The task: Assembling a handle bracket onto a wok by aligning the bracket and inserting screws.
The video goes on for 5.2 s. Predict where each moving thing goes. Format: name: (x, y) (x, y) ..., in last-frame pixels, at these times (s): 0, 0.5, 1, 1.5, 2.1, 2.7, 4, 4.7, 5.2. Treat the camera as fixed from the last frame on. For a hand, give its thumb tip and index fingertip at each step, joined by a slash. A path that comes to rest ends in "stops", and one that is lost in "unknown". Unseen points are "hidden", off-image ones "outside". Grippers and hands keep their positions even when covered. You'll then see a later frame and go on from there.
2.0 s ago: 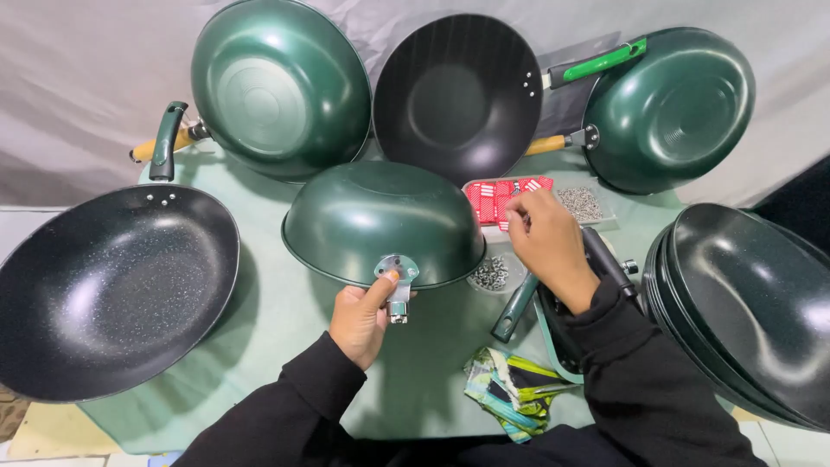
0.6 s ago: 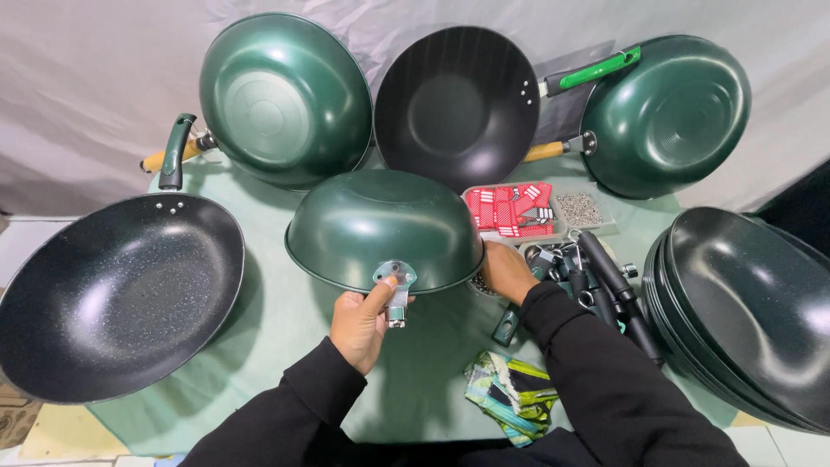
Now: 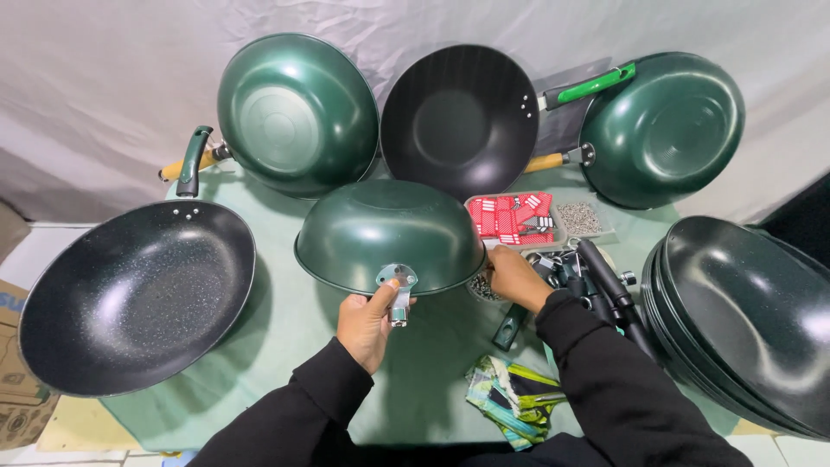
right hand: (488, 272)/(488, 271) (423, 357)/(432, 352) (390, 281)/(388, 276) (391, 279)/(389, 278) (408, 265)/(406, 266) (418, 280)/(407, 259) (507, 271)/(504, 268) (490, 282)/(495, 278) (490, 282)/(498, 274)

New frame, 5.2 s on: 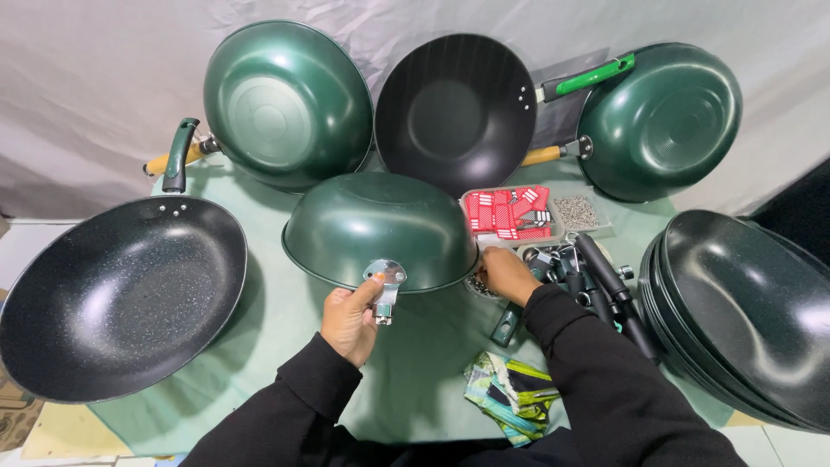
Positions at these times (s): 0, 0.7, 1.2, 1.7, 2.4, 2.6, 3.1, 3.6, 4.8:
right hand: (481, 275)/(488, 267) (480, 280)/(487, 265) (478, 276)/(486, 263) (495, 254)/(496, 252) (401, 272)/(394, 273) (395, 273)/(391, 275) (392, 273)/(392, 272) (395, 271)/(398, 275) (398, 273)/(406, 274)

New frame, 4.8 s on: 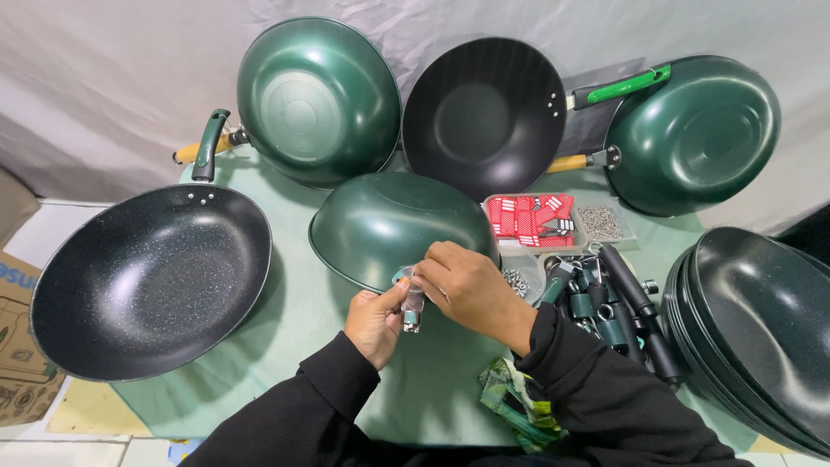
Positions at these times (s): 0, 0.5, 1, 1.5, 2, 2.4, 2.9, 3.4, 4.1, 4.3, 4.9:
right hand: (417, 274)/(425, 276) (453, 241)/(448, 231) (467, 230)/(462, 224) (418, 274)/(413, 267) (415, 272)/(415, 272) (432, 251)/(430, 250) (451, 239)/(446, 235) (418, 272)/(416, 272) (415, 272)/(420, 273) (432, 252)/(432, 250) (437, 252)/(434, 248)

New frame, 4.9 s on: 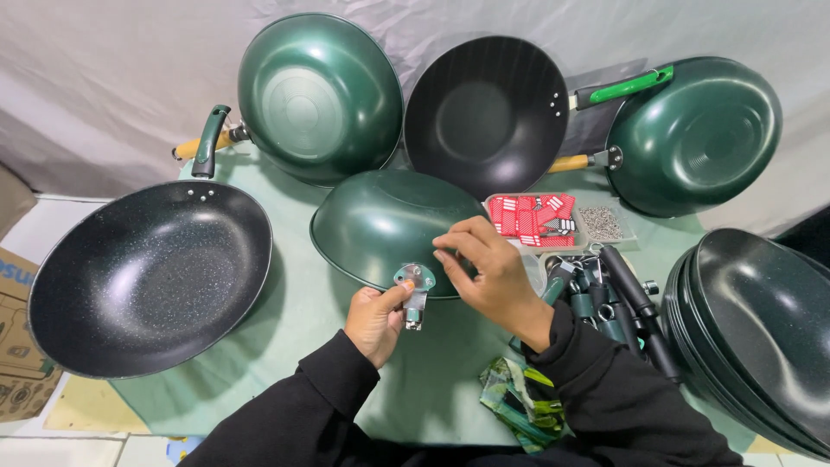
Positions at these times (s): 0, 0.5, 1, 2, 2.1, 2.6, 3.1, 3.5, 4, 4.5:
right hand: (440, 248)/(437, 245) (419, 271)/(418, 270) (419, 270)/(419, 271) (450, 238)/(447, 234) (453, 238)/(449, 234) (425, 263)/(422, 258) (420, 271)/(417, 272) (418, 271)/(420, 272) (421, 266)/(424, 266) (443, 246)/(441, 243)

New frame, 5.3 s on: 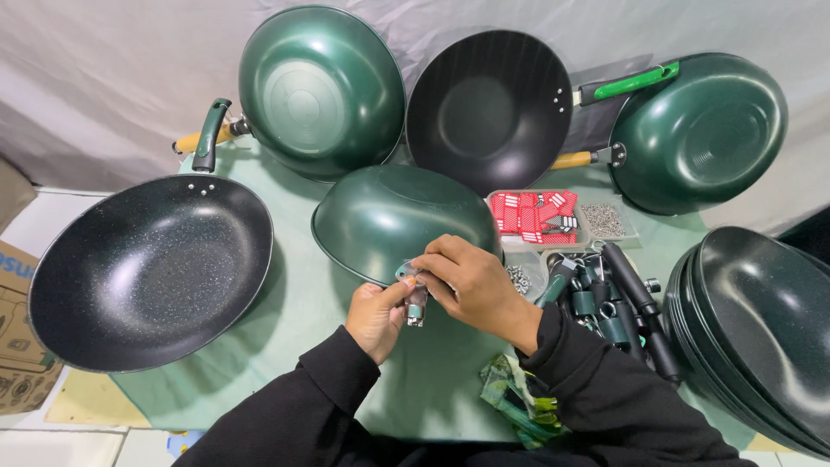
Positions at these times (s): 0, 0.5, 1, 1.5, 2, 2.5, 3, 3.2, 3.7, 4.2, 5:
right hand: (420, 271)/(419, 267) (419, 268)/(420, 268) (421, 265)/(424, 263) (445, 242)/(441, 238) (432, 255)/(430, 253) (418, 272)/(417, 267) (419, 268)/(419, 267) (419, 268)/(419, 268) (418, 266)/(424, 269) (435, 249)/(435, 249) (420, 269)/(420, 266)

